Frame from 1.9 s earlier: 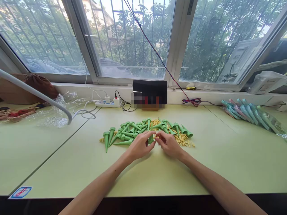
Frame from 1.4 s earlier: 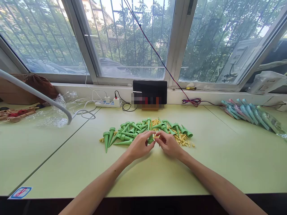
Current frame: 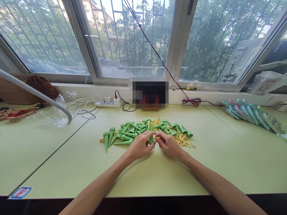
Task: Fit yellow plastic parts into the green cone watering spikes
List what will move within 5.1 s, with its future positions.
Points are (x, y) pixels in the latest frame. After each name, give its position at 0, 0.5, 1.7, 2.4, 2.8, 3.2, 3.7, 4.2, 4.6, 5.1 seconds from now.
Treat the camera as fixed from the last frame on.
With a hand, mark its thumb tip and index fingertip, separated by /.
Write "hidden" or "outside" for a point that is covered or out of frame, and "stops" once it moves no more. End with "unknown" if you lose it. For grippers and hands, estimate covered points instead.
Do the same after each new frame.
right hand: (156, 138)/(156, 141) (156, 139)/(156, 139) (156, 139)/(156, 141) (156, 138)/(157, 143) (156, 139)/(159, 144) (156, 138)/(161, 146) (156, 139)/(158, 144) (156, 139)/(161, 145) stops

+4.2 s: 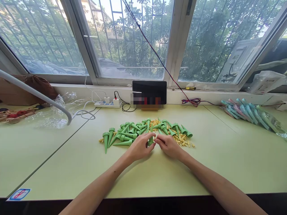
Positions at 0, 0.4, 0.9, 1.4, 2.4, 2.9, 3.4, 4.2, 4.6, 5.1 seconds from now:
green cone watering spike: (150, 140) (151, 140) (151, 141) (151, 141) (151, 140) (142, 126) (125, 122) (110, 122) (108, 123) (106, 122)
left hand: (154, 143)/(157, 138) (154, 143)/(157, 138) (154, 144)/(157, 138) (154, 144)/(158, 138) (155, 142)/(158, 135) (145, 129)/(146, 119) (127, 123)/(125, 120) (112, 123)/(113, 123) (111, 124)/(110, 125) (111, 124)/(106, 121)
right hand: (156, 139)/(161, 146) (156, 139)/(162, 145) (156, 139)/(162, 145) (156, 138)/(161, 146) (156, 138)/(156, 142) (157, 136)/(167, 142) stops

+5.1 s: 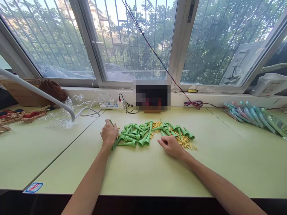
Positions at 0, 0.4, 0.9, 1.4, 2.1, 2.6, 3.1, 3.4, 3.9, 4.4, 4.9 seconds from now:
green cone watering spike: (143, 140) (143, 140) (143, 140) (145, 136) (145, 137) (144, 138) (141, 134) (144, 134) (148, 138) (149, 140) (149, 141)
left hand: (115, 124)/(111, 122) (115, 120)/(108, 117) (139, 129)/(140, 128) (148, 135)/(147, 136) (150, 137)/(151, 135) (149, 138)/(151, 134) (147, 131)/(147, 127) (146, 127)/(145, 123) (150, 130)/(148, 131) (151, 134)/(146, 136) (151, 134)/(146, 136)
right hand: (159, 140)/(168, 144) (159, 141)/(168, 145) (159, 141)/(168, 145) (159, 141)/(168, 145) (159, 141)/(167, 146) (159, 141)/(167, 146) (158, 146)/(157, 148) (157, 150)/(152, 149) (156, 153)/(149, 149) (156, 150)/(152, 149) (158, 146)/(153, 141)

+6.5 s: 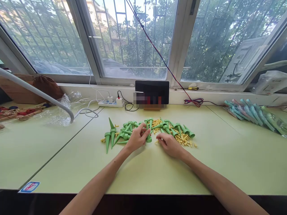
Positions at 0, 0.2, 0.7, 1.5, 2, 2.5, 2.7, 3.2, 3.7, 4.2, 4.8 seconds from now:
left hand: (151, 130)/(147, 132) (152, 130)/(146, 132) (153, 132)/(147, 134) (154, 134)/(148, 136) (154, 133)/(148, 135) (154, 135)/(148, 137) (154, 136)/(149, 139) (155, 138)/(152, 140) (154, 144)/(156, 142) (154, 144)/(157, 142) (154, 143)/(157, 140)
right hand: (159, 139)/(156, 141) (159, 138)/(156, 140) (159, 136)/(157, 137) (158, 137)/(157, 137) (159, 137)/(156, 138) (158, 137)/(156, 140) (158, 137)/(157, 140) (158, 138)/(158, 144) (158, 139)/(158, 145) (160, 146)/(158, 146) (160, 146)/(162, 147)

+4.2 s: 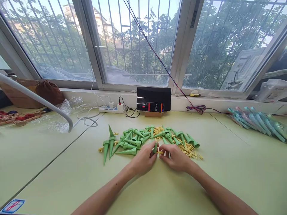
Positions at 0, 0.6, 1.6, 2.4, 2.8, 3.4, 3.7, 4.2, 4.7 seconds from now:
right hand: (163, 157)/(160, 156) (162, 157)/(165, 157) (160, 153)/(164, 158) (161, 149)/(161, 153) (160, 151)/(159, 150) (162, 154)/(159, 152) (163, 153)/(161, 154) (161, 153)/(162, 156) (160, 153)/(161, 158)

